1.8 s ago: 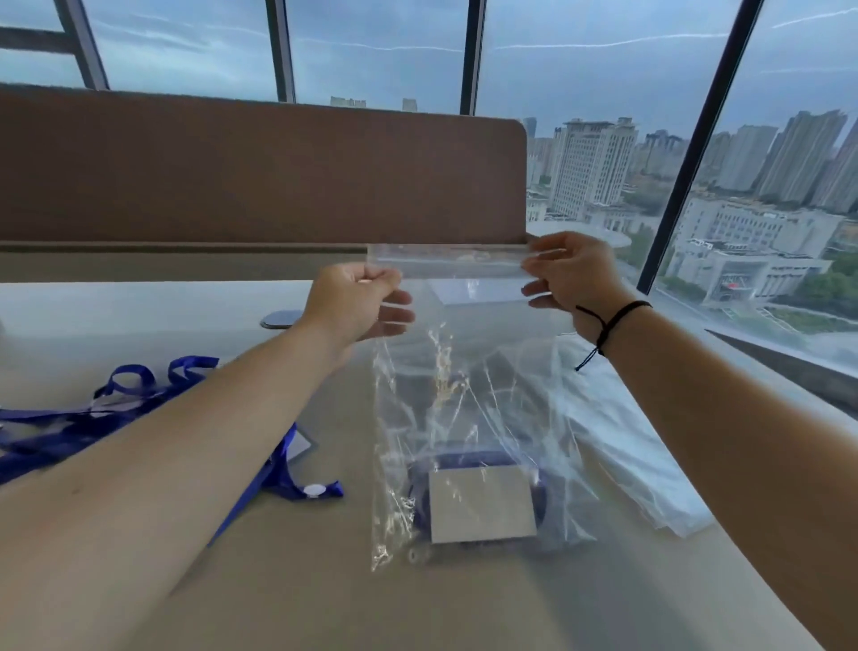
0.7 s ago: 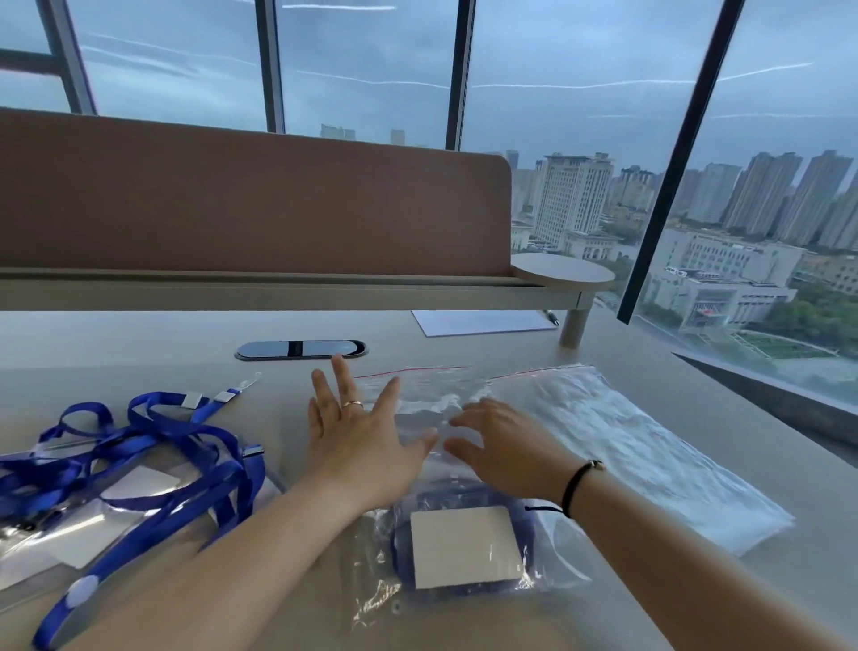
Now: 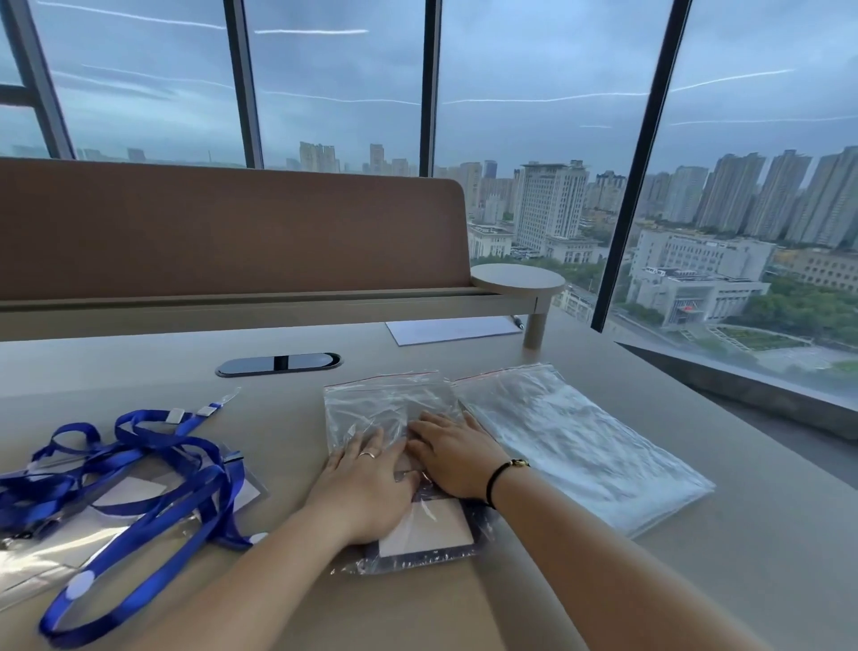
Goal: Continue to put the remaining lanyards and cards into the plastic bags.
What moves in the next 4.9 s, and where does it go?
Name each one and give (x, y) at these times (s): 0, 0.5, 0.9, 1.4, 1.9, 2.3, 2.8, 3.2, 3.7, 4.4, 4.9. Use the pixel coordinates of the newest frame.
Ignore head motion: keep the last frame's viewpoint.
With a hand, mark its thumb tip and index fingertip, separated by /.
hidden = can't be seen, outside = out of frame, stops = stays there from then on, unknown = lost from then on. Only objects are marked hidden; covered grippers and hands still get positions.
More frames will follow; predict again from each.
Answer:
blue lanyard: (201, 470) (201, 470) (201, 470) (201, 500) (135, 526) (182, 513) (150, 470) (113, 485) (74, 520) (127, 457) (142, 519)
blue lanyard: (134, 557) (134, 557) (92, 575) (16, 607) outside stops
left hand: (416, 466)/(405, 427) (387, 444)/(385, 433) (182, 528)/(200, 516) (50, 595)/(43, 605) outside/(143, 558) (99, 587)/(135, 603) outside outside outside (86, 558)/(12, 479) (114, 597)/(87, 448)
right hand: (411, 435)/(407, 417) (449, 443)/(445, 439) (251, 547)/(257, 516) (245, 557)/(243, 575) (117, 626)/outside (208, 502)/(215, 517) (212, 518)/(200, 534) (137, 547)/(109, 594) (64, 608)/(118, 621) (159, 529)/(147, 530) (136, 528)/(126, 527)

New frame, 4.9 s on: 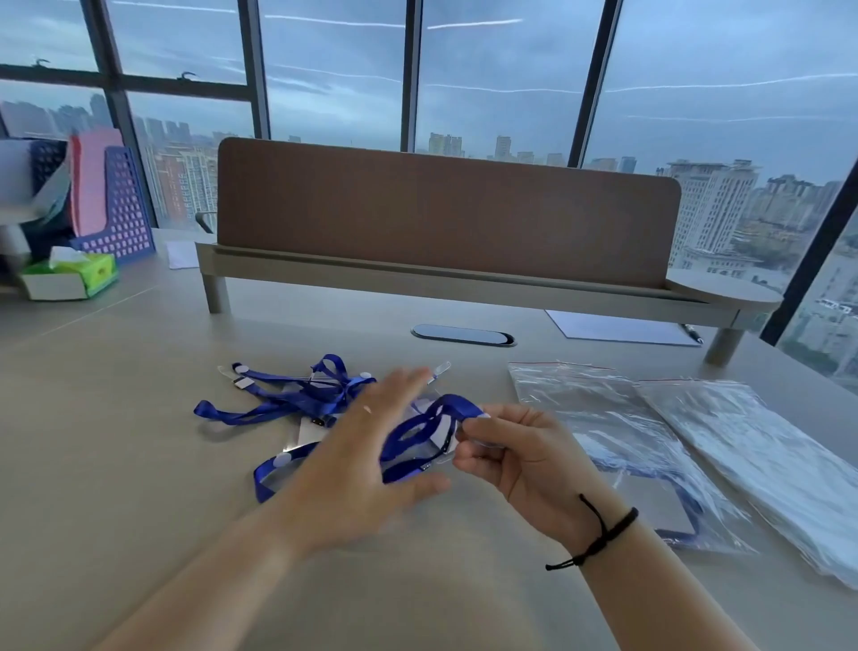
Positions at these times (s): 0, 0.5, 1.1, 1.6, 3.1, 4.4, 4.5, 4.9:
blue lanyard: (426, 430) (389, 441) (348, 431) (360, 450) (524, 424) (613, 418) (615, 419) (619, 391)
white card in clear holder: hidden hidden (448, 425) (470, 391) (537, 420) (604, 408) (606, 408) (610, 380)
clear zip bag: (757, 463) (757, 463) (757, 463) (757, 463) (757, 463) (726, 499) (731, 497) (756, 462)
left hand: (450, 475)/(430, 366) (399, 393)/(400, 437) (343, 374)/(354, 395) (354, 396)/(381, 398) (554, 405)/(565, 389) (627, 397)/(627, 394) (627, 396)/(626, 391) (636, 365)/(639, 357)
right hand: (464, 431)/(455, 428) (457, 444)/(446, 442) (416, 443)/(461, 441) (486, 396)/(495, 389) (566, 452)/(591, 458) (692, 377)/(688, 377) (698, 371)/(695, 374) (749, 353)/(751, 362)

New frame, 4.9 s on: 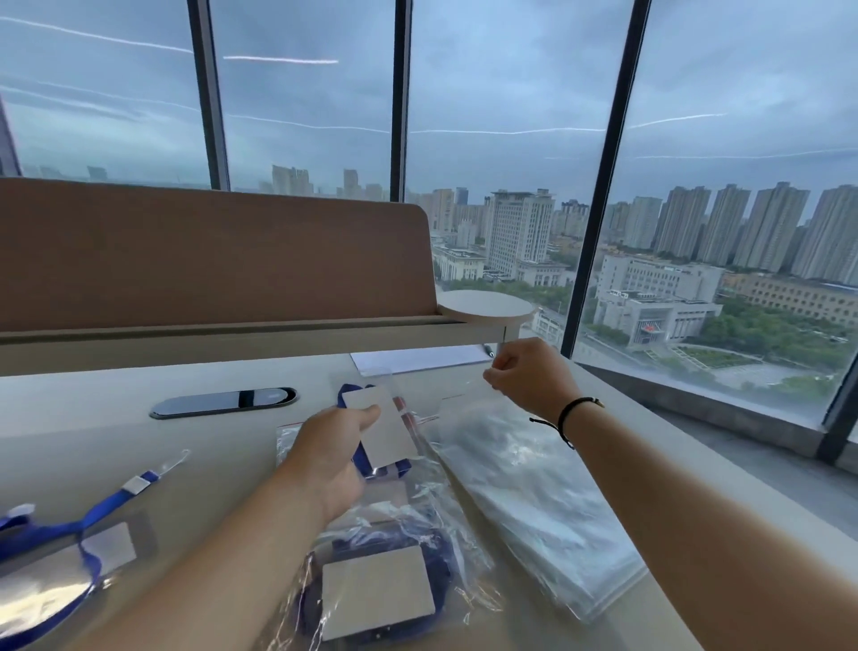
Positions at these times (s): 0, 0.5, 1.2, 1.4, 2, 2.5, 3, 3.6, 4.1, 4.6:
blue lanyard: (369, 450) outside outside outside outside outside outside outside hidden hidden
white card in clear holder: (382, 427) hidden hidden hidden outside outside outside hidden hidden hidden
clear zip bag: (530, 477) (382, 450) outside outside outside outside outside outside hidden hidden
left hand: (383, 414)/(387, 403) (200, 447)/(213, 410) outside outside outside outside outside outside outside outside
right hand: (495, 374)/(498, 383) (338, 421)/(297, 425) outside outside outside outside outside outside (253, 424)/(252, 429) (320, 336)/(323, 345)

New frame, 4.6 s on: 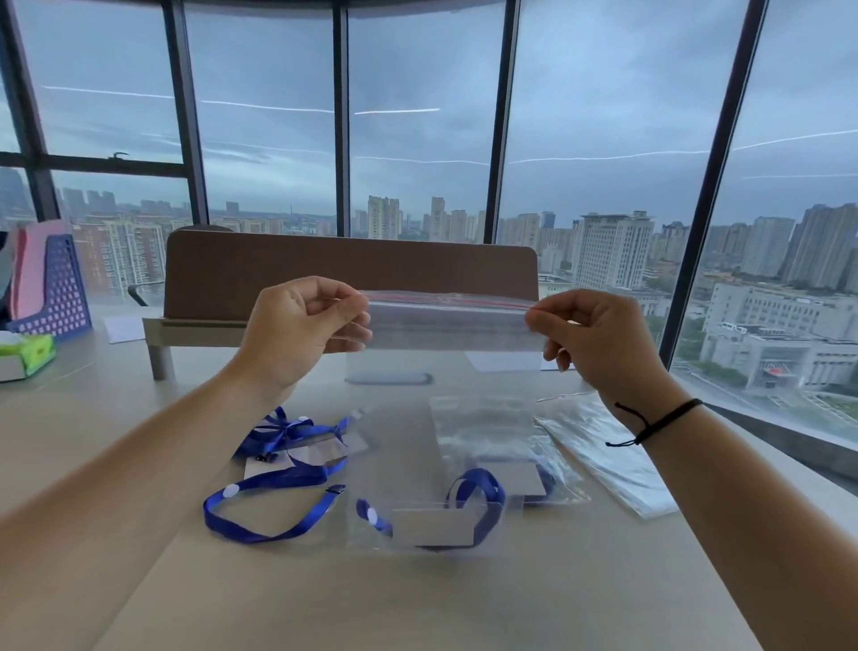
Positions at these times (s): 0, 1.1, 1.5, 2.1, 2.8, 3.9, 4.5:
blue lanyard: (456, 507) (513, 443) (489, 462) stops
white card in clear holder: (433, 526) (504, 453) (497, 455) stops
clear zip bag: (436, 423) (495, 414) (489, 438) stops
blue lanyard: (272, 499) (272, 499) (272, 499) (272, 499) (291, 507) (309, 440) (307, 463)
left hand: (361, 301)/(363, 302) (452, 380)/(431, 365) (450, 417)/(434, 386) (369, 405)/(367, 391) (309, 534)/(296, 525) (280, 392)/(302, 394) (263, 413)/(281, 410)
right hand: (529, 315)/(532, 317) (525, 349)/(521, 351) (502, 393)/(512, 377) (407, 403)/(412, 398) (325, 514)/(311, 512) (323, 450)/(312, 474) (319, 495)/(307, 517)

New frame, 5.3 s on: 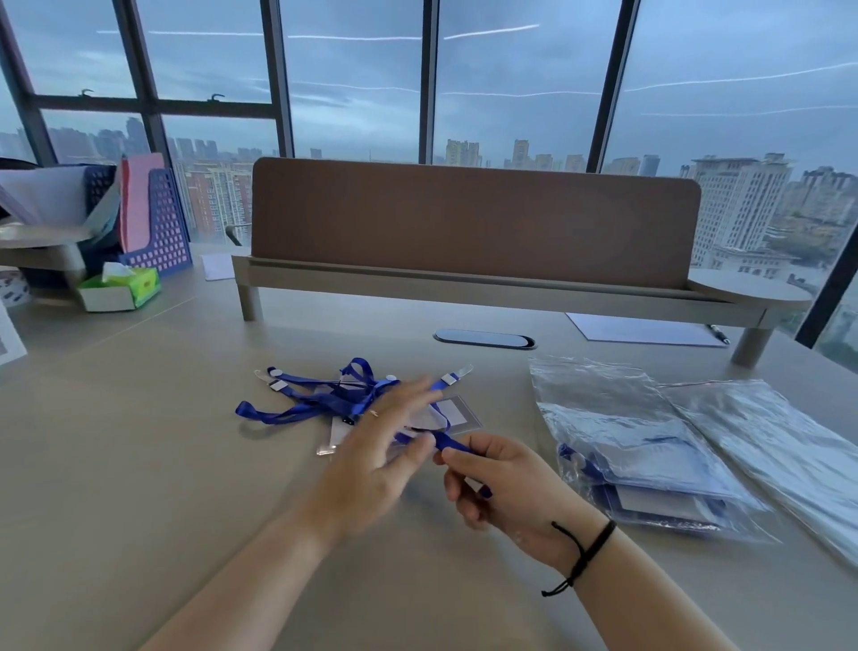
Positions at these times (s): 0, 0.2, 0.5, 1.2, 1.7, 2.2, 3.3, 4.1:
blue lanyard: (436, 440) (440, 442) (429, 458) (417, 459) (288, 425) (291, 434) (335, 454) (458, 415)
white card in clear holder: (346, 432) (346, 432) (346, 432) (346, 432) (346, 432) (374, 459) (463, 462) (457, 475)
white card in clear holder: hidden hidden hidden hidden (339, 435) (363, 480) (459, 486) (459, 486)
left hand: (428, 430)/(441, 389) (442, 447)/(459, 458) (413, 433)/(444, 431) (425, 432)/(448, 434) (282, 398)/(290, 394) (290, 406)/(299, 403) (343, 422)/(358, 426) (450, 410)/(499, 428)
right hand: (442, 454)/(432, 468) (452, 442)/(435, 451) (450, 438)/(447, 450) (421, 457)/(437, 470) (338, 475)/(350, 439) (369, 533)/(364, 503) (448, 463)/(448, 415) (450, 464)/(469, 452)

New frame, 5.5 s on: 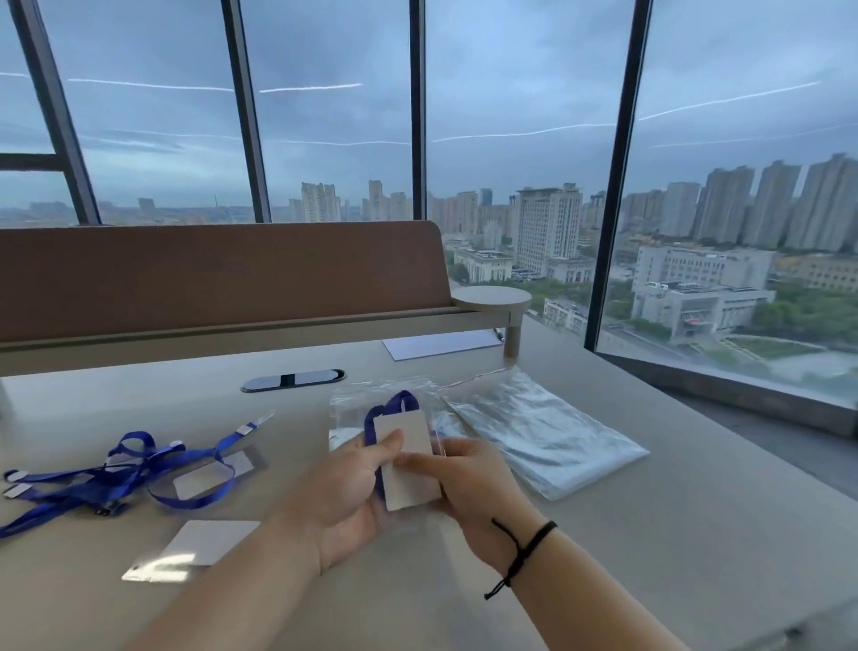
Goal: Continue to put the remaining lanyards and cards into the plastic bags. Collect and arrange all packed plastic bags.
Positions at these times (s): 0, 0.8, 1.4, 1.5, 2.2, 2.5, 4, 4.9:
blue lanyard: (386, 423) (405, 377) (408, 386) (408, 385) (320, 364) (208, 421) (254, 535) (247, 563)
white card in clear holder: (406, 459) (420, 397) (425, 408) (424, 406) (343, 391) (235, 455) (230, 564) (256, 552)
clear zip bag: (543, 430) (543, 430) (519, 445) (520, 442) (444, 350) (347, 428) (212, 471) (217, 464)
left hand: (395, 435)/(420, 430) (416, 383)/(429, 384) (419, 393)/(426, 397) (419, 392)/(426, 394) (336, 372)/(344, 363) (230, 433)/(250, 423) (206, 551)/(258, 516) (226, 542)/(275, 521)
right hand: (399, 463)/(398, 461) (490, 372)/(467, 365) (478, 375)/(474, 378) (484, 369)/(479, 373) (424, 355)/(415, 358) (325, 456)/(309, 459) (287, 480)/(274, 469) (305, 481)/(262, 472)

